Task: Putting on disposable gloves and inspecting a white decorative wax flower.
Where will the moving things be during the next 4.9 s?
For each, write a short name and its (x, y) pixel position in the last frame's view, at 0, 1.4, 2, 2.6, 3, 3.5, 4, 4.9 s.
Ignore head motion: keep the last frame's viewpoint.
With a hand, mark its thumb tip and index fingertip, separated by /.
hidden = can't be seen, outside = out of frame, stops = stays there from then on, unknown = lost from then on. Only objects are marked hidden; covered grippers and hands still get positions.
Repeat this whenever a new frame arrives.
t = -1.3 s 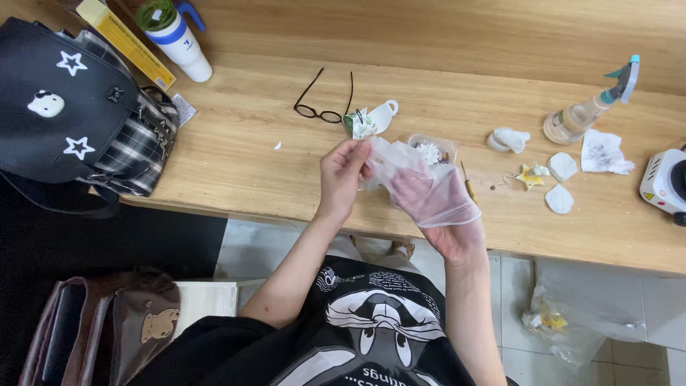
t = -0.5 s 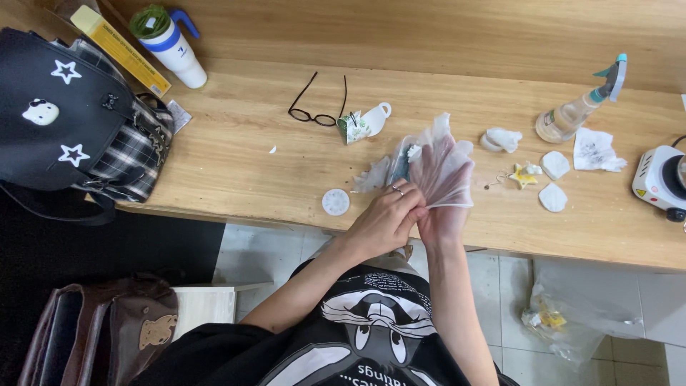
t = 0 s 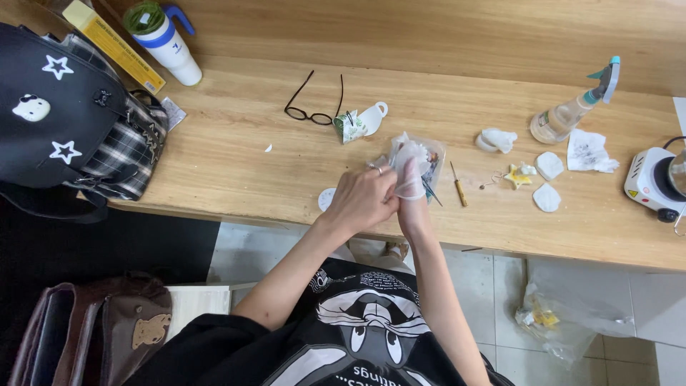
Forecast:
translucent disposable glove: (408, 167) (445, 162) (451, 172) (544, 191) (545, 214) (445, 203) (420, 209) (395, 217)
translucent disposable glove: (371, 172) (371, 172) (371, 172) (371, 172) (378, 165) (390, 154) (390, 164) (361, 162)
left hand: (397, 198)/(385, 198) (429, 217)/(433, 204) (442, 227)/(437, 222) (457, 241)/(454, 231) (377, 167)/(368, 168) (374, 151)/(376, 156) (378, 181)/(382, 175) (341, 162)/(351, 157)
right hand: (415, 160)/(390, 152) (491, 122)/(439, 82) (511, 139)/(460, 96) (577, 145)/(576, 131) (547, 164)/(539, 156) (420, 162)/(422, 154) (395, 168)/(395, 170) (366, 188)/(368, 182)

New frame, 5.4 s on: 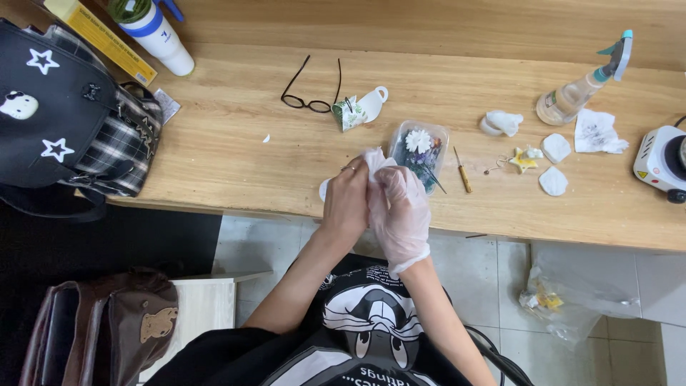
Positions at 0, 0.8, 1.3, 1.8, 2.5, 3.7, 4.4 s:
translucent disposable glove: (402, 220) (399, 210) (410, 214) (393, 191) (411, 183) (394, 203) (413, 204)
translucent disposable glove: (376, 164) (374, 128) (393, 132) (348, 124) (368, 153) (369, 144) (361, 141)
left hand: (371, 184)/(372, 164) (371, 153)/(375, 142) (377, 129)/(404, 97) (333, 130)/(345, 99) (385, 179)/(389, 158) (371, 128)/(378, 118) (390, 149)/(378, 109)
right hand: (374, 183)/(378, 179) (370, 176)/(380, 181) (375, 175)/(386, 178) (361, 159)/(373, 161) (379, 159)/(385, 163) (367, 187)/(370, 187) (379, 175)/(386, 168)

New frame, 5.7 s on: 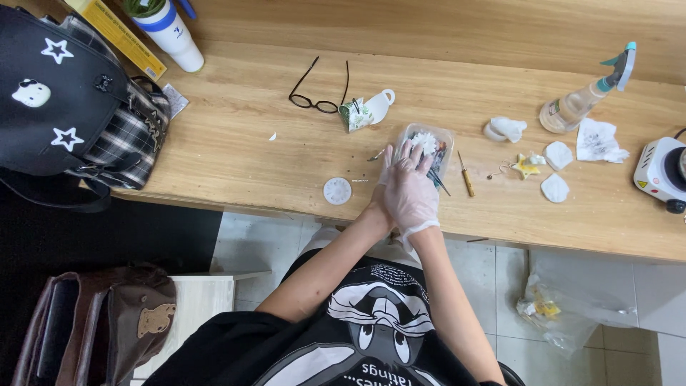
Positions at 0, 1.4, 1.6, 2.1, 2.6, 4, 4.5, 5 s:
translucent disposable glove: (412, 195) (472, 230) (477, 234) (450, 220) (451, 203) (459, 208) (463, 224) (506, 209)
translucent disposable glove: (388, 166) (398, 176) (403, 191) (404, 171) (410, 176) (393, 186) (398, 204) (396, 180)
left hand: (432, 180)/(434, 153) (376, 162)/(432, 139) (385, 180)/(448, 152) (410, 169)/(423, 147) (433, 234)/(415, 177) (379, 159)/(392, 158) (381, 152)/(388, 169) (388, 186)/(388, 176)
right hand: (393, 170)/(408, 145) (427, 185)/(441, 170) (439, 190)/(456, 164) (416, 184)/(412, 176) (428, 162)/(428, 157) (406, 189)/(411, 162) (422, 195)/(411, 199) (487, 159)/(481, 164)

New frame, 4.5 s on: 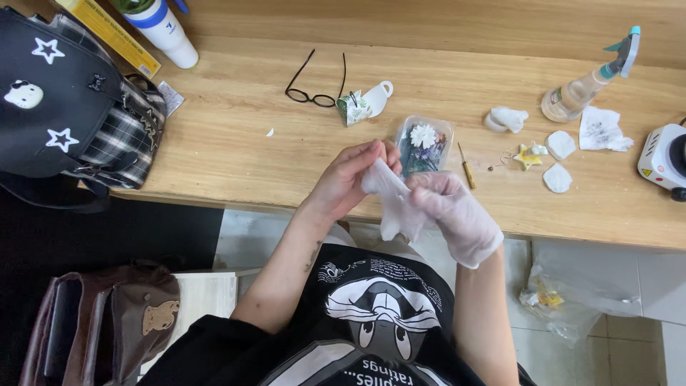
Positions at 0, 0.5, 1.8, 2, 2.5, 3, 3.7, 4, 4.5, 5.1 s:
translucent disposable glove: (461, 219) (504, 203) (456, 221) (458, 220) (458, 203) (448, 207) (457, 208) (453, 208) (441, 211) (437, 212)
translucent disposable glove: (394, 200) (393, 175) (376, 200) (376, 191) (375, 175) (403, 179) (396, 178) (403, 178) (388, 190) (393, 190)
left hand: (376, 147)/(384, 164) (384, 182)/(384, 172) (358, 182)/(360, 186) (352, 176)/(353, 179) (347, 170)/(348, 168) (397, 180)/(391, 158) (373, 178)/(365, 176) (397, 187)/(384, 182) (363, 181)/(360, 169) (377, 182)/(370, 177)
right hand: (418, 191)/(407, 195) (484, 153)/(478, 157) (400, 201)/(397, 180) (407, 188)/(418, 185) (421, 171)/(421, 158) (398, 174)/(416, 176) (417, 185)/(425, 183) (412, 174)/(434, 185) (410, 186)/(421, 188) (394, 178)/(418, 190)

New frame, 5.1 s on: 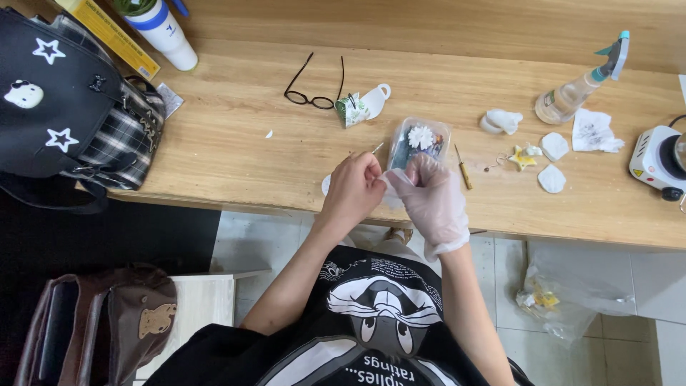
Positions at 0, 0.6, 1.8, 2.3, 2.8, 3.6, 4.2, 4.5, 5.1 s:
translucent disposable glove: (436, 209) (440, 208) (492, 234) (501, 279) (515, 251) (415, 235) (449, 225) (437, 223) (447, 203)
translucent disposable glove: (393, 188) (360, 195) (438, 275) hidden hidden (441, 163) (453, 166) (447, 165) (398, 165)
left hand: (377, 180)/(370, 175) (366, 182)/(351, 176) (462, 301)/(482, 245) unknown
right hand: (395, 175)/(417, 188) (383, 205)/(395, 162) (413, 213)/(405, 183) (509, 322)/(450, 264) (565, 270)/(489, 231) (388, 179)/(417, 136) (441, 170)/(468, 123) (424, 171)/(453, 128) (409, 163)/(418, 148)

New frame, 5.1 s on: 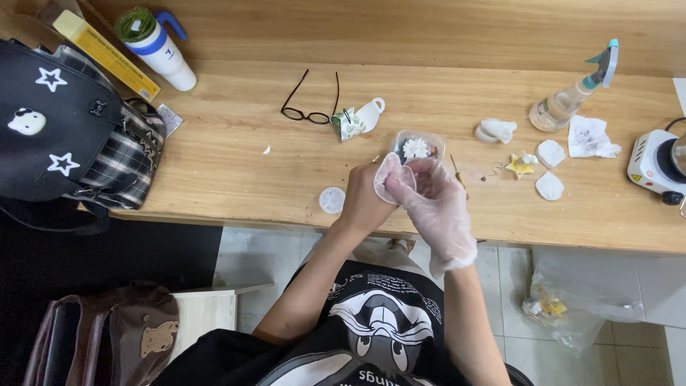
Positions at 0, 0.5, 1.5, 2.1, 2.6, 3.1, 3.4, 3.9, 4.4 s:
translucent disposable glove: (442, 217) (436, 212) (398, 235) (395, 236) (395, 236) (395, 236) (408, 233) (460, 258) (436, 251)
translucent disposable glove: (392, 179) (384, 186) (362, 189) (367, 169) (382, 190) (380, 170) (373, 152) (398, 221) (400, 210)
left hand: (408, 179)/(387, 179) (372, 199)/(364, 156) (356, 187)/(363, 198) (358, 177)/(369, 168) (380, 186)/(377, 186) (376, 175)/(388, 173) (358, 155)/(374, 134) (359, 213)/(408, 208) (380, 223)/(412, 203)
right hand: (402, 178)/(411, 162) (398, 183)/(401, 183) (369, 208)/(378, 207) (364, 207)/(372, 214) (368, 205)/(375, 212) (365, 210)/(371, 214) (371, 202)/(372, 212) (419, 236)/(412, 208) (405, 217)/(402, 192)

